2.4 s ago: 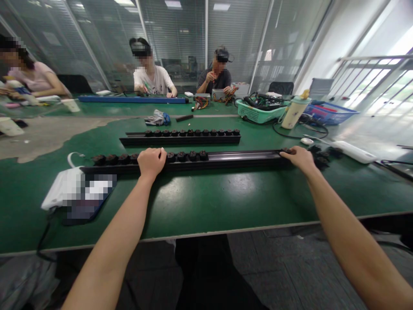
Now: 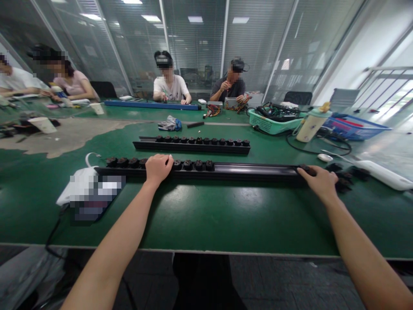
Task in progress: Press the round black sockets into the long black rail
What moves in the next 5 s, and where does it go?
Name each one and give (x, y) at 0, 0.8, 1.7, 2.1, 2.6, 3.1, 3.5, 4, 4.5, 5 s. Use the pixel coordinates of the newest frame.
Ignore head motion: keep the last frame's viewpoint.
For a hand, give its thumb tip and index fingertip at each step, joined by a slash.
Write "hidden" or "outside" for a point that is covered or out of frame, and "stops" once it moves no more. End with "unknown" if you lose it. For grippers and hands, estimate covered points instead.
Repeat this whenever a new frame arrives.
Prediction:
round black socket: (309, 171) (312, 172) (313, 172) (315, 171) (316, 172) (317, 173) (320, 173) (321, 173) (324, 174) (326, 173)
right hand: (299, 170)/(304, 171) (302, 169)/(308, 169) (302, 169)/(309, 168) (304, 169)/(311, 168) (305, 169)/(312, 168) (306, 170)/(313, 170) (308, 170)/(315, 170) (310, 170)/(317, 169) (313, 170)/(319, 169) (315, 170)/(322, 169)

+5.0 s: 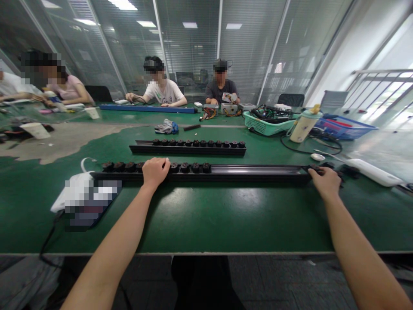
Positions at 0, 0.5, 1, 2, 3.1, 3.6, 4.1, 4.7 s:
round black socket: (319, 172) (323, 172) (334, 178) hidden hidden hidden hidden hidden
right hand: (309, 169)/(316, 168) (313, 171)/(320, 169) (324, 172)/(327, 169) (202, 170)/(196, 167) (205, 170)/(196, 167) (206, 169)/(198, 167) (206, 169)/(200, 167) (209, 169)/(202, 168)

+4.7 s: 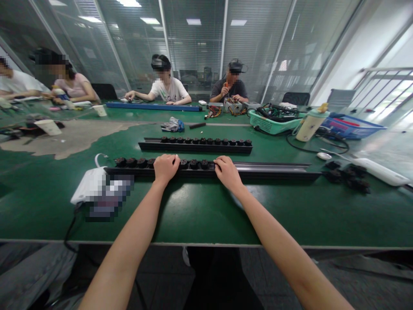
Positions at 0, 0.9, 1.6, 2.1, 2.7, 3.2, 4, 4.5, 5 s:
round black socket: (219, 164) (222, 164) (224, 164) (225, 164) (226, 164) (226, 164) (228, 164) stops
right hand: (217, 165)/(210, 165) (220, 165)/(215, 166) (222, 165)/(217, 166) (222, 165)/(217, 166) stops

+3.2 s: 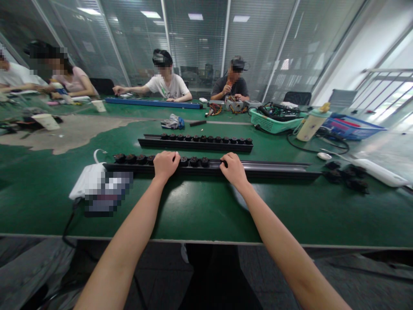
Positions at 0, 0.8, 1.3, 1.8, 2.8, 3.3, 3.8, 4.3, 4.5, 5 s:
round black socket: (226, 162) (228, 162) (229, 162) (229, 162) (232, 162) (234, 163) stops
right hand: (224, 163)/(219, 164) (226, 163)/(221, 163) (225, 164)/(221, 163) (225, 164)/(220, 162) (229, 163)/(224, 163) (231, 163)/(226, 163) (233, 163)/(227, 163) stops

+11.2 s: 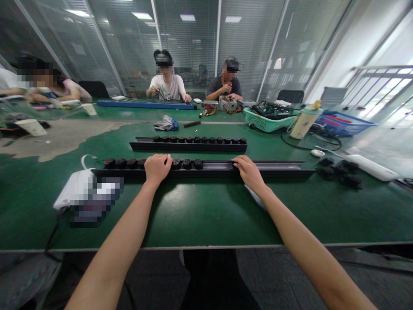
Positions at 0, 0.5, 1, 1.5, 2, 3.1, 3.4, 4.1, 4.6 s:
right hand: (236, 163)/(229, 162) (237, 164)/(230, 162) (237, 163)/(230, 162) (239, 163)/(233, 162) (241, 163)/(234, 162) (242, 163)/(235, 162) (243, 163)/(236, 162) stops

